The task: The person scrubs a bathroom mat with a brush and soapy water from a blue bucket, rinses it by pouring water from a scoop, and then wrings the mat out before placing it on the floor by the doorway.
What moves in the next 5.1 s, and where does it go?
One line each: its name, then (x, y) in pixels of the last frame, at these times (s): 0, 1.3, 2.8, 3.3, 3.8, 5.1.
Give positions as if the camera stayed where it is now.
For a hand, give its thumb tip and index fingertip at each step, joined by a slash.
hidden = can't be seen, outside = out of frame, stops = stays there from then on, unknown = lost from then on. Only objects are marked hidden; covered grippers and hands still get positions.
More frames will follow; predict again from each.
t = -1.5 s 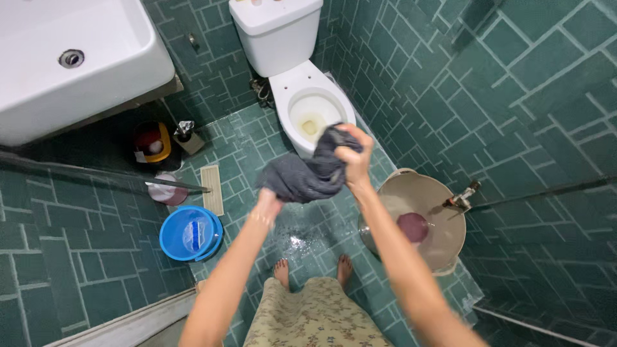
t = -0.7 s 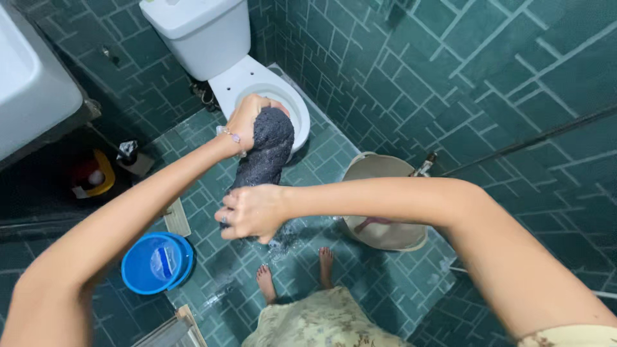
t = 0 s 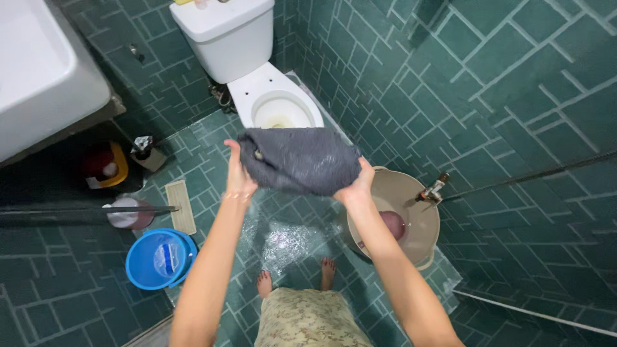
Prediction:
dark gray bathroom mat: (299, 161) (289, 185) (283, 135) (286, 139) (254, 170) outside
left hand: (226, 140)/(261, 132) (262, 109)/(283, 120) (324, 83)/(314, 69) (321, 81)/(307, 77) (210, 172)/(198, 174) outside
right hand: (358, 156)/(339, 149) (318, 233)/(302, 193) (266, 215)/(253, 205) (270, 222)/(254, 212) (262, 132)/(264, 129) outside

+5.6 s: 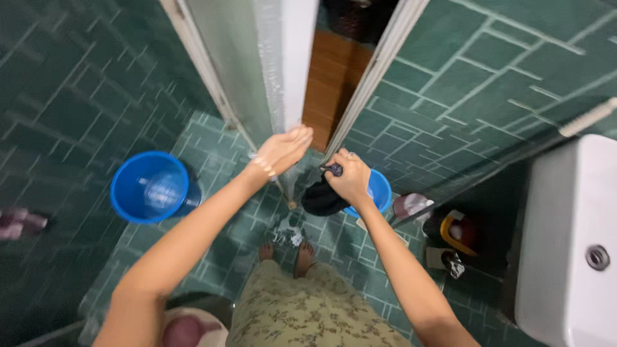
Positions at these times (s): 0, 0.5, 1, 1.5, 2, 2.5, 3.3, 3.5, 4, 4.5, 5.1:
dark gray bathroom mat: (323, 196) (277, 182) (249, 111) (253, 57) (219, 29) outside (202, 27) (198, 60) outside (252, 25) (228, 51)
white door with lotus print: (253, 77) (122, 109) (90, 87) (82, 68) (85, 102) stops
left hand: (299, 147)/(307, 131) (188, 187)/(180, 179) (78, 162)/(71, 152) (1, 136)/outside (273, 89)/(269, 85) outside (194, 88)/(193, 99) (202, 85)/(204, 91) (184, 3)/(190, 0) (201, 109)/(208, 108) (214, 122)/(220, 117)
right hand: (326, 171)/(332, 169) (301, 162)/(304, 156) (287, 105)/(292, 96) (301, 65)/(306, 55) (293, 65)/(304, 57) (319, 39)/(330, 34) (328, 42)/(332, 38) (353, 75)/(352, 72) (401, 12)/(399, 9) (339, 132)/(342, 132) (296, 132)/(302, 130)

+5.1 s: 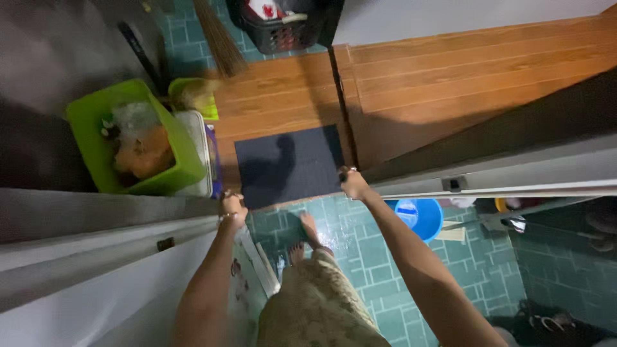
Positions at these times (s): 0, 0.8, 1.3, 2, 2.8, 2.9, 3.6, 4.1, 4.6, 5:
white door with lotus print: (145, 304) (145, 304) (145, 304) (145, 304) outside outside (289, 113) (335, 49) (319, 134) (319, 134)
long-handled flat mop: (450, 229) (450, 229) (450, 229) (450, 229) (450, 229) (450, 229) (450, 229) (450, 229) (563, 176) (596, 244)
left hand: (241, 205)/(243, 195) (244, 196)/(246, 194) (279, 194)/(283, 190) (262, 180)/(256, 167) outside outside (410, 147)/(418, 128) (392, 43)/(420, 12) (433, 56)/(452, 23) (496, 213)/(523, 202)
right hand: (337, 183)/(340, 176) (335, 184)/(332, 172) (337, 213)/(332, 218) (294, 174)/(299, 150) (160, 237)/(144, 221) (194, 219)/(183, 203) (403, 176)/(401, 167) (467, 139)/(479, 131) (535, 50)/(580, 45) (570, 247)/(577, 252)

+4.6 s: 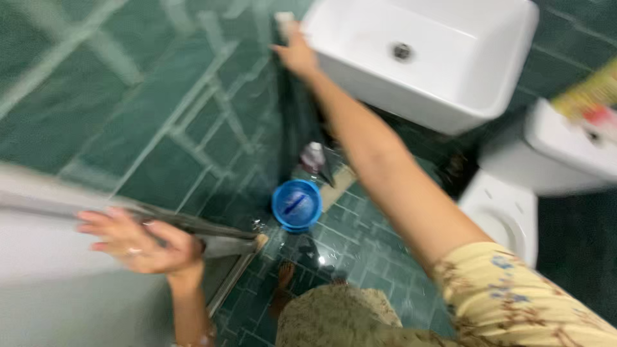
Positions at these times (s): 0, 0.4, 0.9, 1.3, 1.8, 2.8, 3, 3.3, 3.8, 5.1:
long-handled flat mop: (334, 185) (367, 178) (369, 241) (423, 205) (431, 154) (461, 165) (457, 163) (459, 181) (429, 217) (416, 307)
left hand: (150, 209)/(119, 191) (373, 192)/(379, 164) outside/(406, 343) (408, 314)/(396, 316) (454, 235)/(451, 231) (458, 232)/(453, 236) (468, 258)/(472, 256) (450, 299)/(446, 283) (413, 329)/(406, 317) outside
right hand: (269, 42)/(288, 8) (438, 171)/(448, 168) outside (392, 334)/(397, 338) (426, 249)/(428, 245) (470, 248)/(472, 242) (477, 279)/(477, 272) (460, 312)/(449, 308) (397, 338)/(385, 344) outside

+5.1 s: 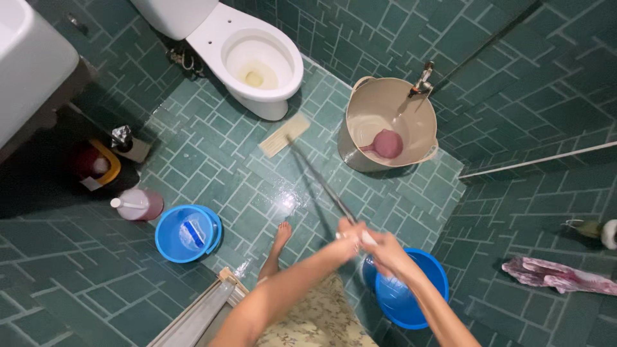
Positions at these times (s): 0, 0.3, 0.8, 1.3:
long-handled flat mop: (286, 136) (223, 118) (272, 126) (303, 138)
left hand: (362, 221)/(358, 224) (306, 184)/(298, 188) (362, 204)/(338, 198) (386, 235)/(362, 223)
right hand: (362, 241)/(358, 241) (306, 198)/(304, 201) (370, 219)/(367, 225) (399, 254)/(391, 252)

